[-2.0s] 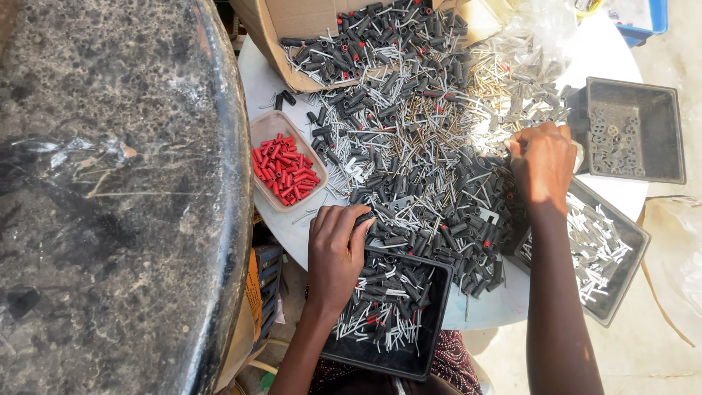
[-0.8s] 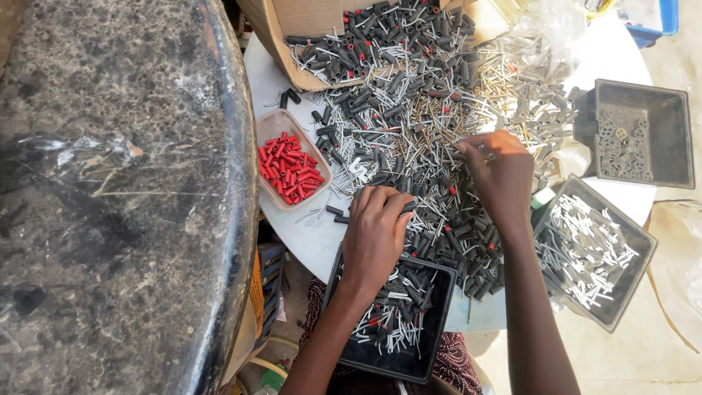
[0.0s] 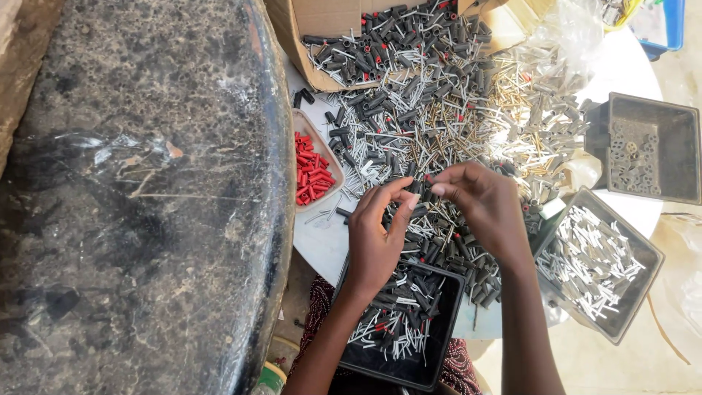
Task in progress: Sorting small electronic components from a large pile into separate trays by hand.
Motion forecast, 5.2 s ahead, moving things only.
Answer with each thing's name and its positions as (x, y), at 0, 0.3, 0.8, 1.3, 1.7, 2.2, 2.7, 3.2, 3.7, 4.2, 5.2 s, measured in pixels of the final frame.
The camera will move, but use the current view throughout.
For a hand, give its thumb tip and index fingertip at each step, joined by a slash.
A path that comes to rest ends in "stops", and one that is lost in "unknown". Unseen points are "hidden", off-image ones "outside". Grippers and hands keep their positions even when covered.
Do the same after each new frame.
left hand: (413, 198)/(414, 183) (412, 201)/(411, 196) (400, 194)/(396, 201) (403, 195)/(395, 205) (395, 194)/(391, 204) (399, 198)/(394, 209) (427, 216)/(411, 224) (429, 216)/(412, 222) (433, 211)/(416, 216) (431, 207)/(417, 212) (395, 193)/(398, 184)
right hand: (433, 183)/(437, 179) (414, 211)/(417, 200) (451, 196)/(464, 187) (450, 211)/(456, 204) (427, 259)/(439, 214) (449, 279)/(448, 230) (445, 273)/(440, 223) (446, 224)/(444, 193) (452, 165)/(468, 139) (492, 197)/(492, 196) (457, 228)/(460, 224)

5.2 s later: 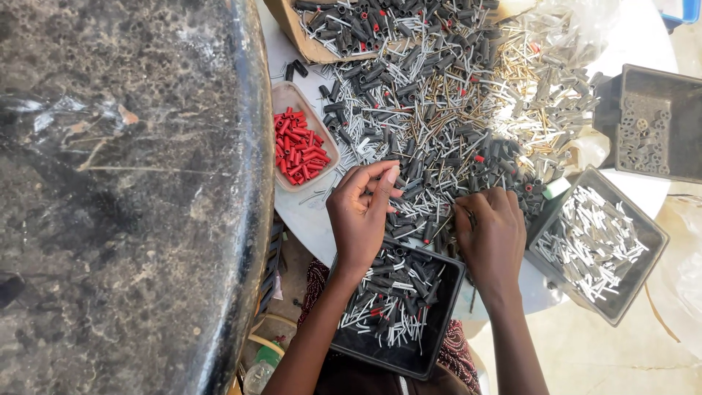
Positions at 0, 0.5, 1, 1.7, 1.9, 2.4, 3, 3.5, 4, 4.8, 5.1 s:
left hand: (393, 173)/(397, 164) (397, 176)/(395, 169) (398, 179)/(391, 185) (399, 177)/(389, 184) (403, 177)/(392, 184) (409, 180)/(397, 187) stops
right hand: (458, 210)/(461, 206) (453, 205)/(461, 208) (447, 208)/(458, 207) (455, 193)/(462, 196) (453, 185)/(465, 184) (446, 195)/(455, 191) (486, 189)/(483, 179) (488, 200)/(485, 193) (472, 200)/(476, 195) (486, 149)/(477, 154) (490, 153)/(479, 159)

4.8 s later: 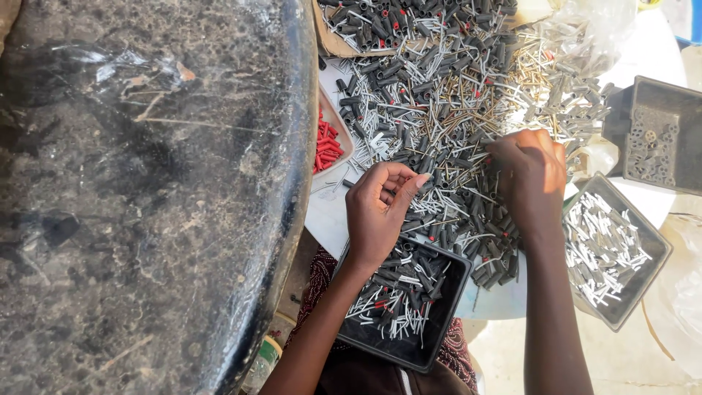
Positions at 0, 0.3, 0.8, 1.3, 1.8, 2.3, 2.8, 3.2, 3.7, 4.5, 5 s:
black connector with white wires: hidden hidden (496, 169) (425, 184) (424, 187) (421, 186) (423, 193) (422, 193) (423, 194) (429, 191) hidden
left hand: (422, 175)/(412, 177) (423, 174)/(413, 176) (415, 172)/(412, 170) (407, 167)/(405, 168) (402, 166)/(405, 165) (408, 168)/(410, 167) (420, 175)/(417, 165) (414, 173)/(411, 162) (421, 180)/(406, 162) (422, 179)/(414, 178) (326, 157)/(331, 133)
right hand: (498, 148)/(489, 153) (502, 153)/(491, 158) (503, 172)/(501, 180) (440, 198)/(433, 206) (439, 198)/(432, 205) (434, 198)/(429, 202) (433, 206)/(425, 209) (432, 207)/(421, 212) (426, 200)/(422, 215) (414, 198)/(424, 191) (450, 201)/(460, 195)

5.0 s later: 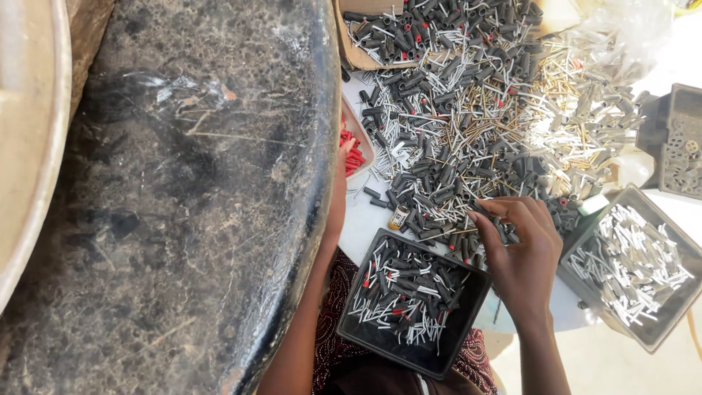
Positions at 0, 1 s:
left hand: (349, 164)/(355, 142) (385, 248)/(377, 258)
right hand: (471, 209)/(481, 203) (474, 265)/(465, 255)

